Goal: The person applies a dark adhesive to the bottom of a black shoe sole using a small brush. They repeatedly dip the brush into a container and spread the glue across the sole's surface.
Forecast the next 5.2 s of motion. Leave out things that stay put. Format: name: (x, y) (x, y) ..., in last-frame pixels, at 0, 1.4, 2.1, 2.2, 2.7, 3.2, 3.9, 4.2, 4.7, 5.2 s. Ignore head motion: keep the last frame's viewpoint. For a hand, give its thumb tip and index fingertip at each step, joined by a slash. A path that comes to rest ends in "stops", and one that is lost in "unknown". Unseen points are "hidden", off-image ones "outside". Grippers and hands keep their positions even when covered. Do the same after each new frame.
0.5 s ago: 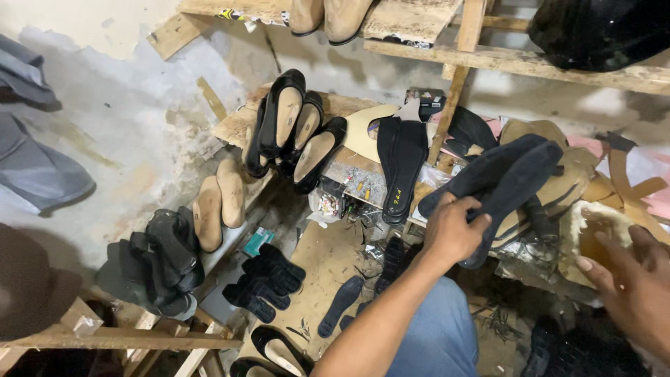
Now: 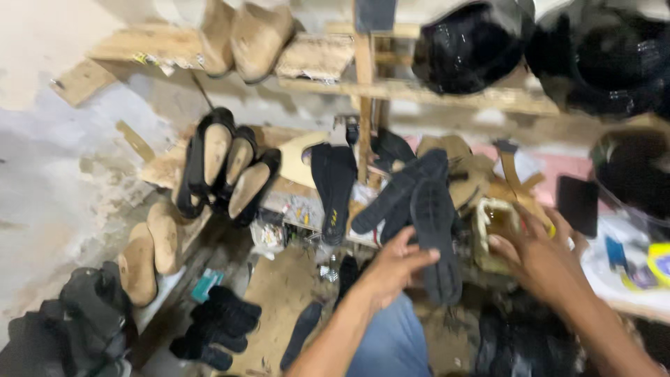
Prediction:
black rubber shoe sole: (435, 241) (432, 235) (444, 241) (447, 248) (440, 249) (436, 249) (441, 241) (416, 218) (426, 219) (446, 256)
left hand: (435, 254)/(434, 233) (430, 223)/(432, 213) (438, 236)/(454, 227) (439, 238)/(447, 227) (433, 234)/(441, 228) (429, 231)/(428, 224) (439, 236)/(439, 220) (439, 232)/(404, 214) (438, 240)/(410, 197) (445, 217)/(424, 188)
right hand: (493, 244)/(503, 222) (496, 251)/(501, 251) (502, 268)/(471, 242) (503, 262)/(481, 233) (497, 280)/(471, 248) (489, 287)/(462, 261) (498, 281)/(463, 250) (495, 288)/(467, 256) (490, 287)/(467, 252) (453, 277)/(491, 213)

